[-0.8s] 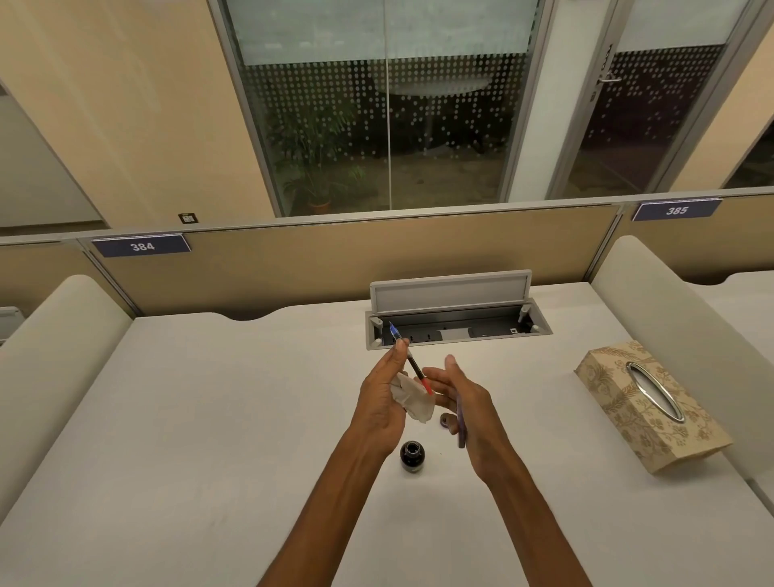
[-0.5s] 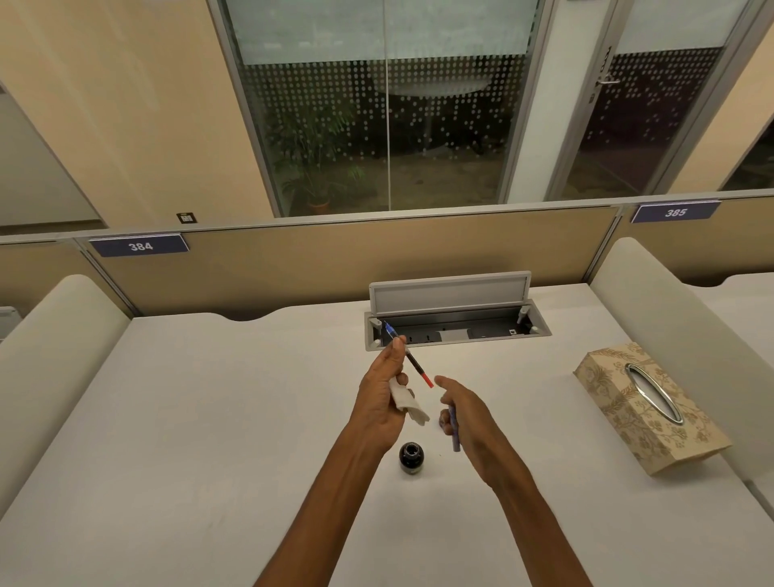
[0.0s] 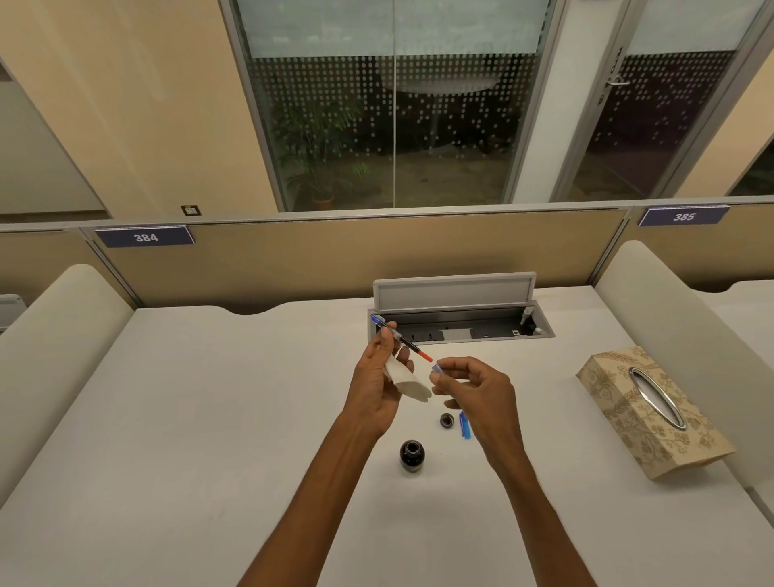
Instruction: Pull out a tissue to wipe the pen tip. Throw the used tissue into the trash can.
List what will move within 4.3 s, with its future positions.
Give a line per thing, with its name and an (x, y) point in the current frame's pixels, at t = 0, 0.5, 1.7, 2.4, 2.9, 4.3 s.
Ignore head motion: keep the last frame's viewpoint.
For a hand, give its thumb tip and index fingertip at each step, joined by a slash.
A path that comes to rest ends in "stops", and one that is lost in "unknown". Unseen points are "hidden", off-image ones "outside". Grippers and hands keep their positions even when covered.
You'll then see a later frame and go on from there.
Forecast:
white tissue: (408, 381) (409, 388) (407, 404) (410, 414) (410, 416) (412, 433)
fountain pen with blue tip: (404, 341) (406, 342) (423, 351) (426, 359) (432, 366) (435, 374)
left hand: (390, 336)/(398, 332) (397, 340)/(400, 334) (412, 345)/(418, 346) (414, 350)/(418, 355) (412, 352)/(416, 355) (421, 369)/(426, 372)
right hand: (434, 373)/(439, 364) (438, 370)/(441, 358) (437, 356)/(428, 361) (439, 361)/(432, 371) (435, 369)/(438, 368) (440, 381)/(443, 376)

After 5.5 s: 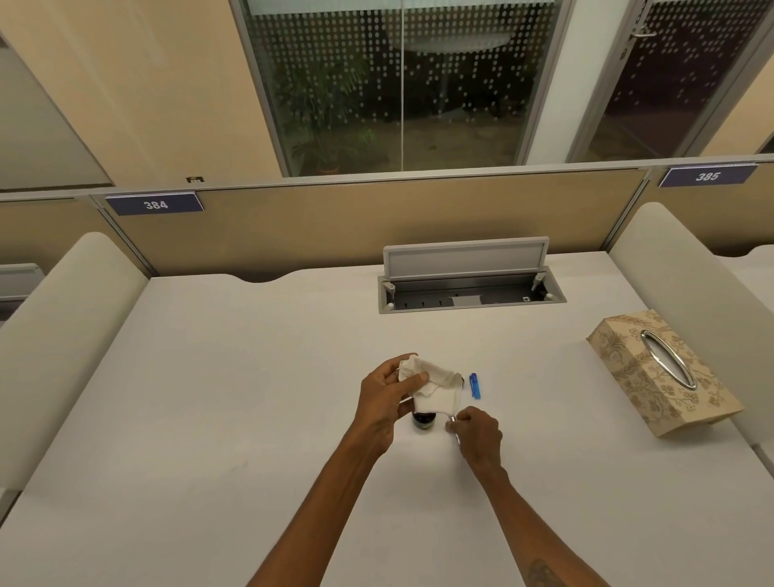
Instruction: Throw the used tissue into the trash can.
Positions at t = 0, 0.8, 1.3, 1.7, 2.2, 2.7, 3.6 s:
white tissue: (433, 385) (383, 390) (362, 397) (307, 422) (212, 505) outside outside
fountain pen with blue tip: (455, 427) (440, 439) (440, 439) (440, 439) (440, 439) (440, 439) hidden
left hand: (425, 377)/(416, 358) (375, 372)/(376, 366) (354, 385)/(349, 372) (308, 413)/(300, 419) (185, 511)/(209, 497) outside outside
right hand: (453, 421)/(460, 423) (389, 376)/(385, 361) (366, 376)/(360, 366) (311, 408)/(306, 391) (212, 503)/(193, 503) outside outside

